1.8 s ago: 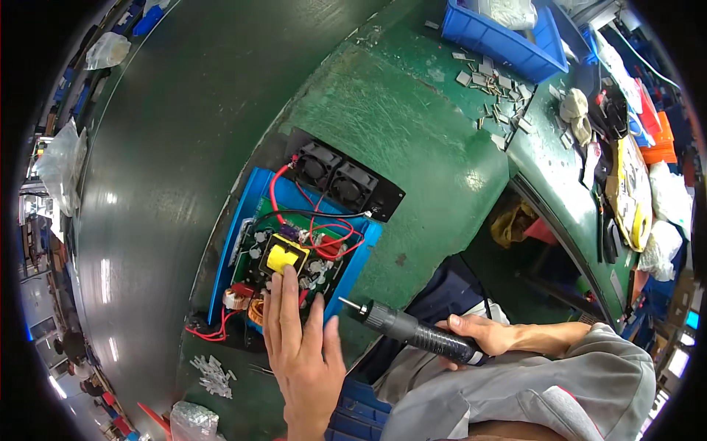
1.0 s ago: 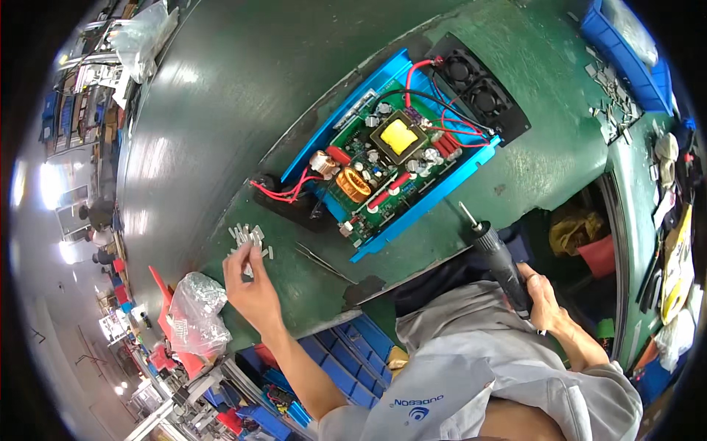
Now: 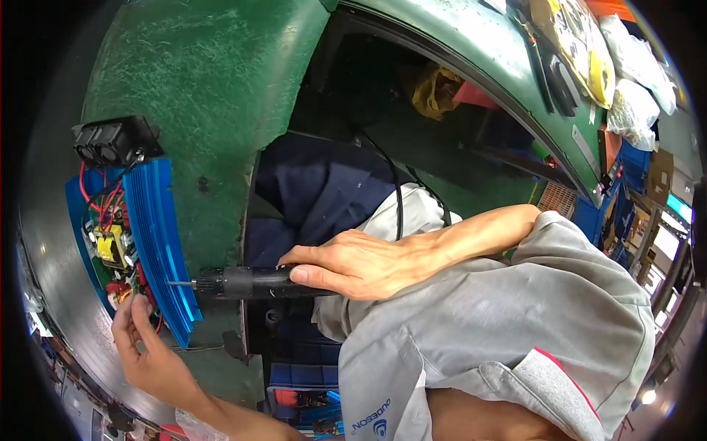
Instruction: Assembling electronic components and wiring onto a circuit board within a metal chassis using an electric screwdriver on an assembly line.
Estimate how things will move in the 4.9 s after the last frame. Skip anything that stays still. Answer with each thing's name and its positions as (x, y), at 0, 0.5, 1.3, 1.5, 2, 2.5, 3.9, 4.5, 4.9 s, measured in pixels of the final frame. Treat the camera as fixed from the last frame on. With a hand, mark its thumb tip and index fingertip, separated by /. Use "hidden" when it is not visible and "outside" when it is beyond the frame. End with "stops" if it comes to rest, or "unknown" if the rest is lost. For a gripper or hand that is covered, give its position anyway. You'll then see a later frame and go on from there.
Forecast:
blue metal chassis with circuit board: (133, 243) (138, 235) (119, 243) (95, 254) (70, 344) stops
blue metal chassis with circuit board: hidden hidden hidden hidden outside (333, 406) (145, 331) (146, 280) (136, 307)
black electric screwdriver: (265, 282) (286, 281) (302, 271) (303, 239) (241, 140) (187, 66) outside outside outside
left hand: (130, 308)/(127, 297) (155, 298)/(150, 290) (184, 310)/(163, 291) (154, 277)/(142, 274) (149, 380)/(142, 380) (353, 429)/(360, 414) (140, 351)/(137, 348) (112, 319)/(107, 306) (160, 377)/(150, 369)
right hand: (293, 276)/(287, 270) (297, 244)/(309, 288) (310, 252)/(313, 279) (316, 232)/(326, 255) (284, 205)/(265, 145) (215, 101)/(208, 58) (275, 10)/outside (238, 292)/(207, 299) (274, 310)/(260, 306)

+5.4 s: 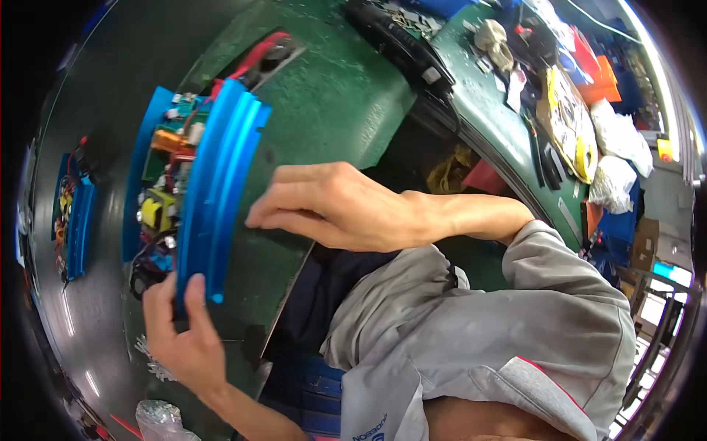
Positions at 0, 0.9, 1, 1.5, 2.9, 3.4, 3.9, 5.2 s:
blue metal chassis with circuit board: (193, 187) (197, 162) (193, 161) (210, 181) (218, 156) (188, 183) (203, 161) (203, 161)
metal tweezers: (232, 340) (232, 340) (232, 340) (232, 340) (250, 320) (161, 261) (187, 315) (176, 289)
left hand: (190, 280)/(177, 279) (186, 256)/(172, 253) (196, 260)/(183, 255) (180, 321)/(171, 317) (221, 272)/(192, 300) (162, 251)/(157, 266) (190, 335)/(183, 322) (171, 293)/(166, 284)
right hand: (271, 232)/(252, 221) (214, 218)/(202, 198) (223, 219)/(205, 184) (284, 188)/(268, 163) (176, 232)/(158, 237) (208, 180)/(193, 181) (146, 298)/(138, 297) (215, 232)/(203, 235)

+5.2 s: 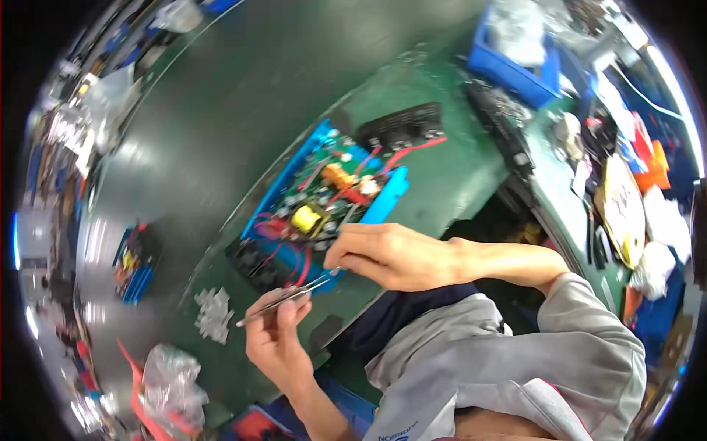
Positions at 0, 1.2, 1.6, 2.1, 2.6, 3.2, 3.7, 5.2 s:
black electric screwdriver: (499, 127) (461, 248) (408, 287) (408, 288) (417, 294) (426, 296) (429, 294) (421, 295)
metal tweezers: (284, 300) (278, 269) (268, 266) (265, 268) (273, 268) (320, 280) (324, 290) (356, 297)
left hand: (281, 302)/(274, 293) (297, 255)/(289, 253) (293, 249)/(279, 249) (290, 251)/(275, 249) (294, 252)/(281, 248) (325, 259)/(317, 253) (330, 262)/(323, 257) (353, 266)/(341, 250)
right hand: (345, 266)/(331, 266) (462, 292)/(462, 266) (424, 323)/(416, 292) (424, 320)/(413, 296) (433, 277)/(433, 327) (453, 286)/(428, 313) (457, 291)/(436, 322) (448, 305)/(430, 318)

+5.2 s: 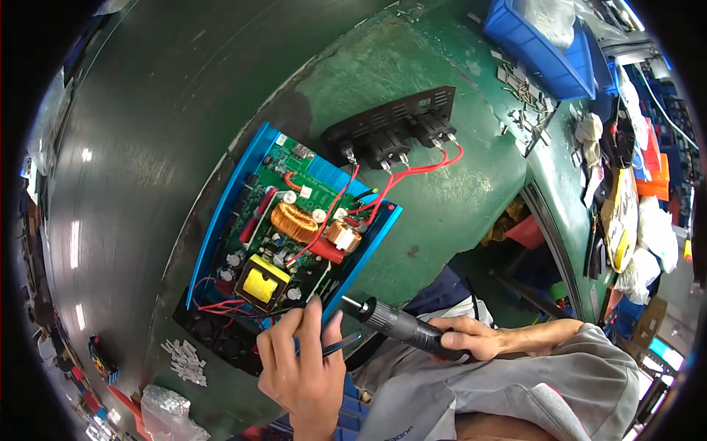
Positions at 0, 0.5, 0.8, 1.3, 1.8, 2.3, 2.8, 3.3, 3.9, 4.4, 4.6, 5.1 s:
black electric screwdriver: (409, 329) (410, 329) (415, 338) (475, 289) (474, 94) (474, 94) (474, 94) (474, 94) (476, 97) (488, 219) (449, 282) (378, 342)
metal tweezers: (335, 346) (339, 337) (340, 349) (259, 388) (218, 403) (204, 391) (301, 394) (284, 360) (266, 353) (246, 353) (241, 355) (238, 354)
small metal clamp plate: hidden hidden hidden hidden hidden hidden (334, 385) (338, 329) hidden hidden hidden hidden
left hand: (327, 321)/(309, 307) (327, 321)/(312, 305) (327, 326)/(311, 307) (223, 374)/(215, 371) (213, 388)/(205, 385) (207, 379)/(200, 374) (306, 380)/(304, 368) (282, 362)/(277, 345) (263, 352)/(257, 349) (259, 336)/(247, 329) (253, 337)/(240, 333) unknown
right hand: (440, 340)/(417, 342) (450, 320)/(417, 343) (434, 317)/(403, 351) (507, 292)/(459, 290) (499, 172)/(496, 138) (394, 328)/(380, 323) (342, 397)/(330, 389) (349, 325)/(335, 314) (484, 160)/(500, 123) (485, 275)/(506, 224) (444, 333)/(443, 303) (399, 369)/(388, 337)

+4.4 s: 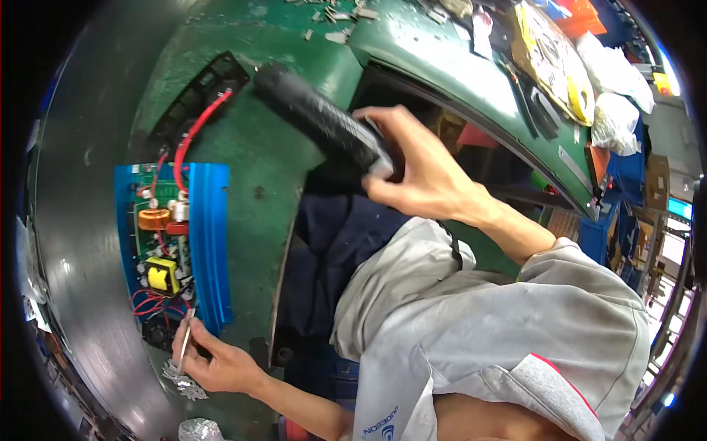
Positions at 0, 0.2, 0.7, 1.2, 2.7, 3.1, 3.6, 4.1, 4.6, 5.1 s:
blue metal chassis with circuit board: (173, 243) (173, 243) (173, 243) (173, 243) (173, 243) (173, 243) (171, 247) (182, 249) (195, 263) (200, 251)
black electric screwdriver: (324, 119) (335, 204) (295, 296) (295, 295) (323, 287) (325, 291) (341, 246) (268, 51) stops
metal tweezers: (186, 342) (183, 345) (182, 345) (181, 345) (211, 332) (238, 320) hidden hidden hidden (277, 324)
right hand: (365, 177)/(355, 113) (361, 262)/(355, 230) (340, 318)/(318, 288) (339, 317)/(318, 287) (351, 310)/(355, 302) (348, 277)/(351, 300) (363, 230)/(351, 252) (309, 3)/outside (335, 2)/outside (327, 25)/(335, 17)

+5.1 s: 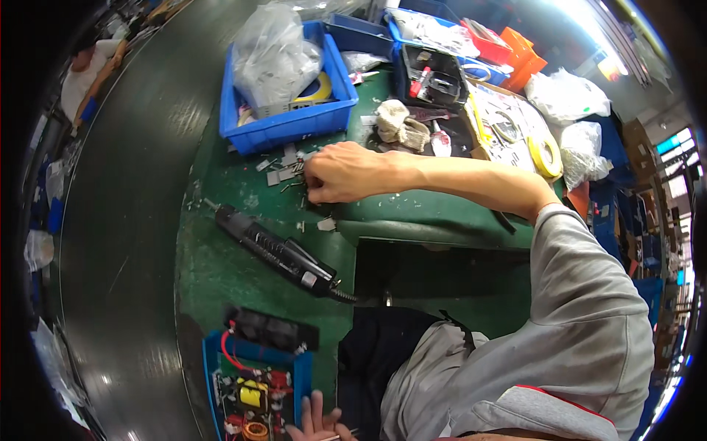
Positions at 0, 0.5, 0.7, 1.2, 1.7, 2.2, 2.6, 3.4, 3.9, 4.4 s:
blue metal chassis with circuit board: (257, 391) (259, 385) (249, 387) (239, 394) (243, 398) (249, 387) (249, 387) (249, 387) (254, 389) (246, 395)
metal tweezers: (335, 437) outside outside outside hidden hidden hidden outside outside outside
left hand: (284, 430)/(300, 400) (297, 436)/(288, 440) outside outside outside (291, 433)/(286, 440) (295, 435)/(289, 440) outside outside outside
right hand: (314, 195)/(317, 181) (325, 351)/(308, 349) (317, 385)/(303, 384) (268, 389)/(258, 386) (269, 382)/(240, 362) (279, 171)/(280, 162) (277, 160)/(284, 154) (275, 166)/(280, 161) (316, 384)/(300, 386) (279, 400)/(269, 399)

